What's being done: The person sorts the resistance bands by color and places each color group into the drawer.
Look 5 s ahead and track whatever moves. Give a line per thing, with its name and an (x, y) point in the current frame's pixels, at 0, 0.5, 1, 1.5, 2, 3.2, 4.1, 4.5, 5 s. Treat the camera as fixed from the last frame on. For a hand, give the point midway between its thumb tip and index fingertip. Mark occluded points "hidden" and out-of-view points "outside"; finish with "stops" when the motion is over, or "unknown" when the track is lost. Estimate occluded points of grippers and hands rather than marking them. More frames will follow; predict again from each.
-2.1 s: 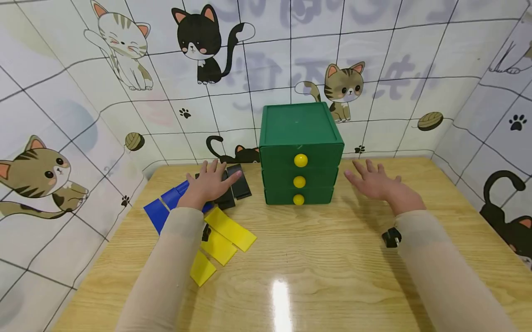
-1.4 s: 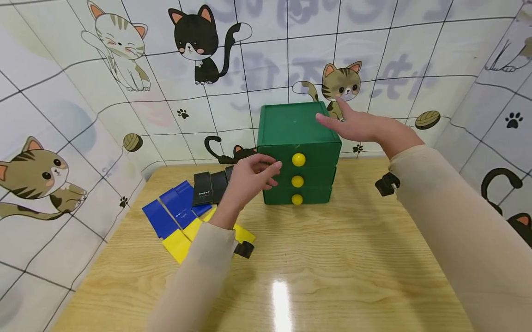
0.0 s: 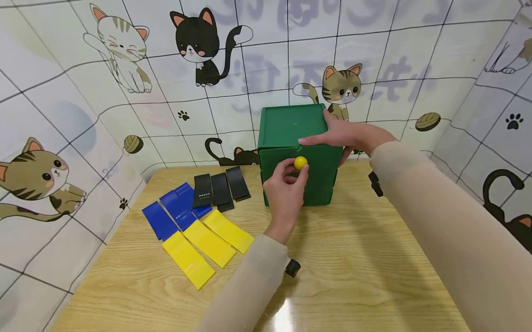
green drawer with yellow knob: (300, 157) (303, 163) (302, 169) (306, 178) (306, 185) (309, 189) stops
left hand: (306, 163) (309, 172) (308, 180) (313, 195) (312, 206) (317, 217) (317, 219) (316, 220) (261, 218)

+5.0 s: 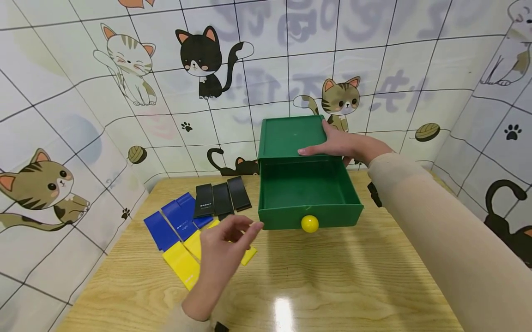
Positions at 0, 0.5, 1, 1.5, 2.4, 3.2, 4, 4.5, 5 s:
yellow resistance band: (185, 267) (185, 267) (185, 267) (189, 270) (196, 202) (256, 156) (283, 194) (279, 188) (278, 189)
left hand: (260, 226) (174, 236) (174, 249) (174, 251) (191, 172) (255, 117) (286, 158) (279, 166) (277, 166)

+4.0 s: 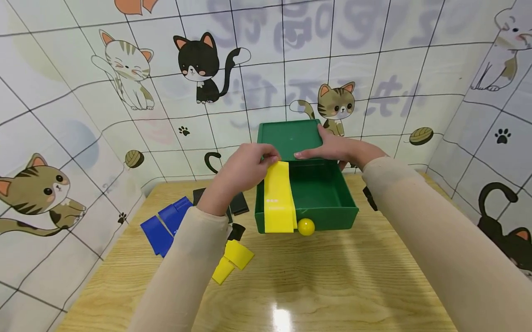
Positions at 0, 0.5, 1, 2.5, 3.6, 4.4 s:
yellow resistance band: (223, 270) (223, 270) (223, 270) (208, 259) (198, 247) (198, 207)
left hand: (282, 161) (276, 170) (274, 169) (194, 243) (185, 233) (197, 182)

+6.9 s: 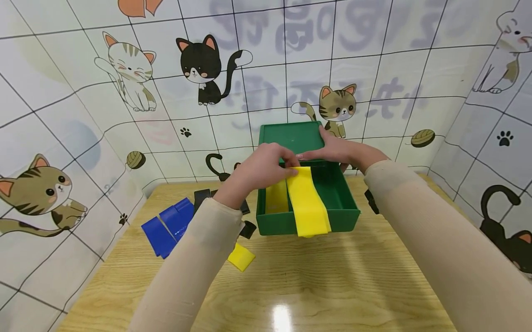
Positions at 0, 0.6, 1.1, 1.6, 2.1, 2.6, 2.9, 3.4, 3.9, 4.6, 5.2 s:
yellow resistance band: (308, 202) (297, 194) stops
yellow resistance band: (241, 257) (241, 257) (241, 257) (241, 257) (241, 257) (241, 257) (241, 257) (241, 257) (233, 252) (224, 243) (221, 230)
left hand: (302, 172) (301, 179) (301, 176) (298, 175) (286, 171) (264, 168) (242, 174) (214, 219) (215, 235) (209, 224) (209, 197)

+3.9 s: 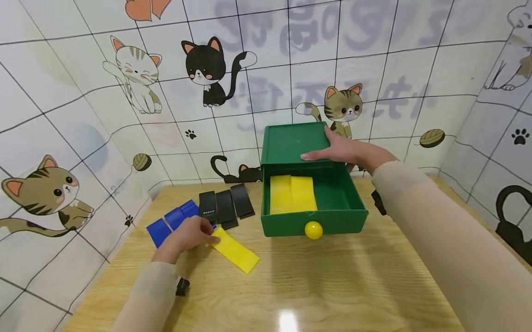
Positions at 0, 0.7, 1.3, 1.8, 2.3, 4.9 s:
yellow resistance band: (234, 250) (224, 239) (216, 213) (219, 211) (222, 215) (343, 194)
left hand: (219, 237) (213, 225) (213, 198) (216, 190) (221, 188) (337, 158)

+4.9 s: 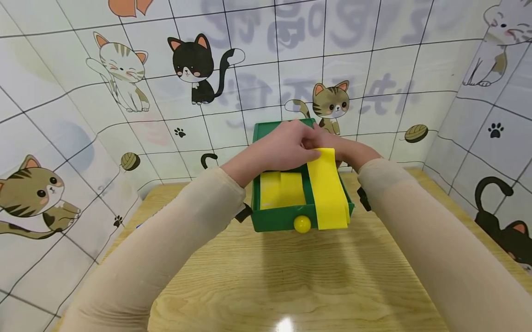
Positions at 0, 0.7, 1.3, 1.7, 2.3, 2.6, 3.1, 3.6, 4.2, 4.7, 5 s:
green drawer with yellow knob: (302, 210) (302, 210) (302, 210) (302, 210) (302, 210) (303, 209) (303, 209) (305, 206) (299, 177) (295, 165) (294, 164)
yellow resistance band: (327, 188) (327, 194) (316, 187) (315, 185) (315, 185) (315, 185) (315, 185) (315, 185) (315, 185) hidden hidden
left hand: (324, 154) (320, 169) (316, 169) (311, 166) (305, 214) (305, 229) (307, 228) (308, 224) (299, 193) (297, 175) (293, 178)

